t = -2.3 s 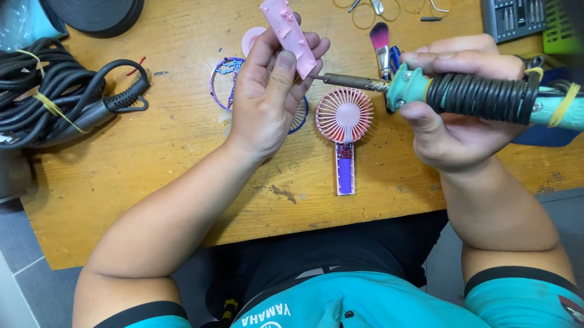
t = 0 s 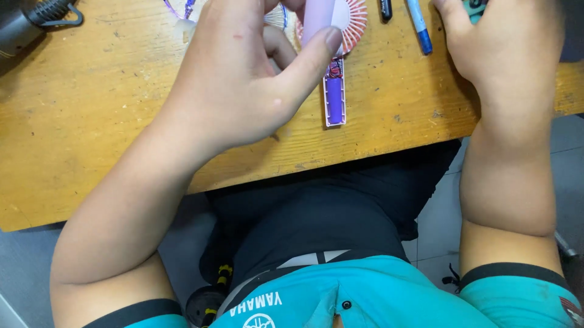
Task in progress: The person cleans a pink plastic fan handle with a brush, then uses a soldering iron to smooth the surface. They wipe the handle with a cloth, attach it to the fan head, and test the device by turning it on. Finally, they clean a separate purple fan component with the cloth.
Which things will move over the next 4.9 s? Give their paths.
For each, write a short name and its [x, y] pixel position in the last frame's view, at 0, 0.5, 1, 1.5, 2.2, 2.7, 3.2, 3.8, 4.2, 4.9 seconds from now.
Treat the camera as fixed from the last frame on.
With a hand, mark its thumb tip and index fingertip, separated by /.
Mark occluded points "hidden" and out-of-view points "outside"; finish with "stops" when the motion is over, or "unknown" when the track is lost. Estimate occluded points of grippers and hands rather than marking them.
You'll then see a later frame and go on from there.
pink plastic handle cover: [318, 20] [298, 96] [312, 65] [305, 61] [310, 76] [310, 75] [302, 66] [295, 53] [296, 55] [290, 58]
pink handheld fan body: [334, 47] [334, 47] [336, 33] [350, 19] [344, 25] [348, 32] [352, 25] [355, 20] stops
left hand: [328, 36]/outside [307, 104]/[310, 100] [319, 77]/[328, 62] [310, 84]/[316, 49] [314, 94]/[321, 63] [316, 95]/[322, 68] [309, 88]/[314, 60] [303, 74]/[312, 46] [304, 76]/[312, 50] [296, 75]/[306, 48]

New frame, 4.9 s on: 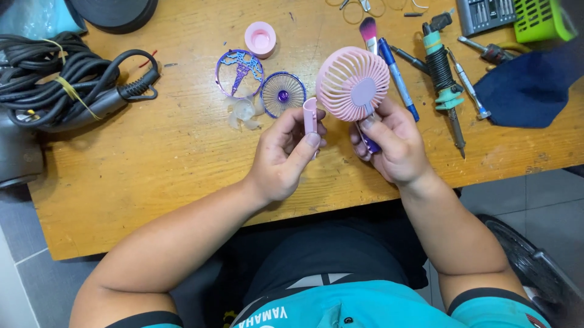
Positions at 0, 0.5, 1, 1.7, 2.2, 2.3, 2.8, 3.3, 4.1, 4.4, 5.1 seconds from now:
pink plastic handle cover: [310, 124] [309, 125] [322, 132] [346, 160] [356, 145] [356, 143] [353, 138] [352, 136] [356, 132] [354, 134] [325, 157]
pink handheld fan body: [359, 100] [335, 97] [327, 114] stops
left hand: [315, 136]/[322, 116] [311, 139]/[320, 118] [321, 138]/[333, 124] [344, 174]/[342, 165] [331, 153]/[337, 150] [328, 149]/[333, 150] [312, 131]/[331, 104] [311, 134]/[330, 99] [314, 137]/[331, 104] [314, 137]/[331, 105] [333, 176]/[354, 144]
right hand: [362, 121]/[358, 112] [348, 120]/[349, 106] [354, 143]/[364, 121] [348, 171]/[357, 156] [353, 163]/[367, 142] [354, 161]/[365, 140] [354, 154]/[365, 135] [355, 153]/[360, 132] [363, 150]/[366, 131] [360, 151]/[365, 133] [358, 167]/[344, 154]

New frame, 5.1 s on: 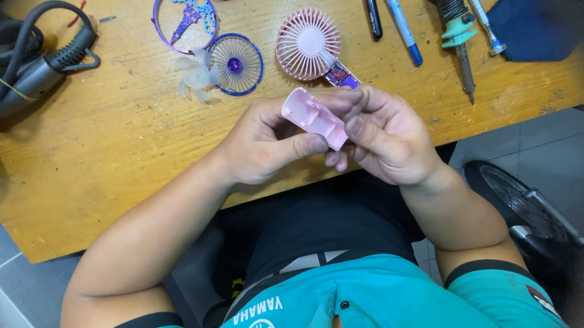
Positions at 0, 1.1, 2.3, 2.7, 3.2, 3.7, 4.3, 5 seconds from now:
pink plastic handle cover: [315, 118] [310, 93] [320, 83] hidden hidden hidden [305, 97] [356, 96]
dark blue cloth: [535, 29] hidden [305, 85] [308, 90] [300, 90] [312, 99] [333, 92] [359, 73]
left hand: [325, 140]/[348, 98] [291, 78]/[322, 103] [307, 89]/[321, 117] [294, 84]/[322, 79] [289, 78]/[304, 43] [295, 88]/[317, 62] [319, 115]/[304, 70] [324, 136]/[301, 62]

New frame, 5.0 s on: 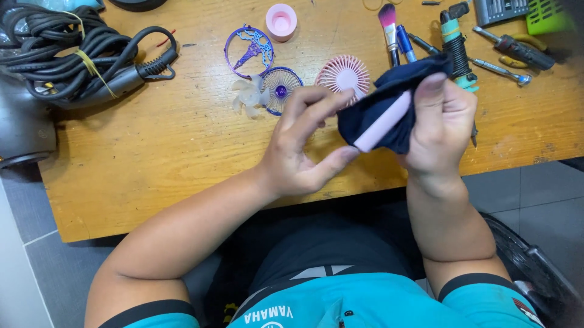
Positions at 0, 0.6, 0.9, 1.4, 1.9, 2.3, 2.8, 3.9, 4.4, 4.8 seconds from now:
pink plastic handle cover: [383, 122] [373, 111] [363, 157] [366, 149] [368, 141] [360, 139] [372, 144] [328, 113] [337, 120] [342, 121]
dark blue cloth: [388, 105] [389, 99] [379, 141] [368, 119] [379, 128] [384, 105] [378, 129] [352, 125] [389, 124] [331, 129]
left hand: [357, 149]/[348, 90] [353, 167]/[366, 158] [336, 119]/[358, 122] [350, 135]/[361, 131] [354, 150]/[361, 158] [348, 150]/[335, 161] [362, 161]/[366, 157] [332, 115]/[353, 96] [341, 125]/[358, 109] [335, 117]/[384, 130]
right hand: [437, 80]/[400, 99] [402, 93]/[407, 73] [388, 141]/[388, 115] [391, 147]/[375, 105] [386, 112]/[385, 99] [349, 155]/[418, 72] [412, 111]/[395, 112] [337, 149]/[351, 128] [414, 138]/[415, 121] [346, 181]/[325, 156]

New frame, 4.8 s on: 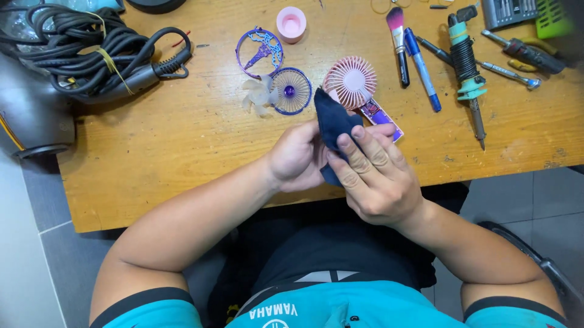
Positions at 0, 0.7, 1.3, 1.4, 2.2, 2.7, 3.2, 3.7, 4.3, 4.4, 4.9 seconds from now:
pink plastic handle cover: [347, 122] [355, 124] [385, 127] [393, 119] [379, 116] [379, 116] [375, 116] [397, 103] [321, 70] [325, 71] [328, 84]
pink handheld fan body: [360, 95] [360, 95] [360, 95] [360, 95] [360, 95] [360, 95] [360, 95] [370, 77] [285, 47] [287, 46] [290, 51]
dark blue cloth: [336, 129] [430, 113] [509, 99] stops
left hand: [340, 117]/[388, 131] [360, 136]/[364, 133] [364, 151]/[368, 150] [356, 127]/[355, 126] [350, 122]/[354, 85] [351, 123]/[354, 85] [351, 124]/[354, 85] [356, 132]/[353, 128] [306, 70]/[320, 51] [310, 73]/[323, 51] [319, 84]/[324, 56]

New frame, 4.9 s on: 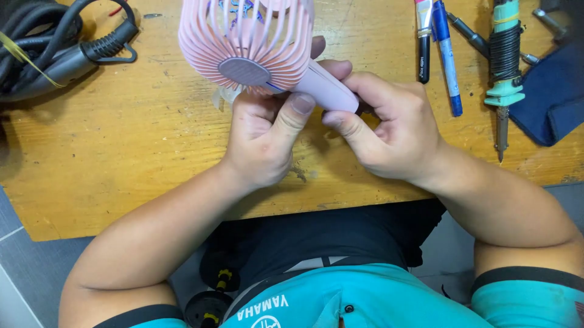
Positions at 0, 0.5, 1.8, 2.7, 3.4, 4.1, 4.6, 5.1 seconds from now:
pink plastic handle cover: [324, 90] [320, 95] [301, 129] [310, 121] [351, 124] [332, 162] [333, 160] [334, 157]
pink handheld fan body: [266, 56] [259, 61] [331, 65] [367, 78] [420, 77] [365, 134] [355, 156] [378, 106]
left hand: [309, 100]/[320, 48] [304, 102]/[315, 57] [301, 106]/[325, 107] [335, 120]/[343, 89] [353, 145]/[355, 113] [370, 172]/[343, 179] [363, 176]/[340, 172] [353, 155]/[363, 145]
right hand: [328, 116]/[336, 102] [323, 123]/[333, 108] [359, 123]/[353, 101] [385, 105]/[381, 50] [511, 82]/[444, 13] [402, 159]/[359, 80] [387, 185]/[343, 116] [417, 136]/[407, 45]

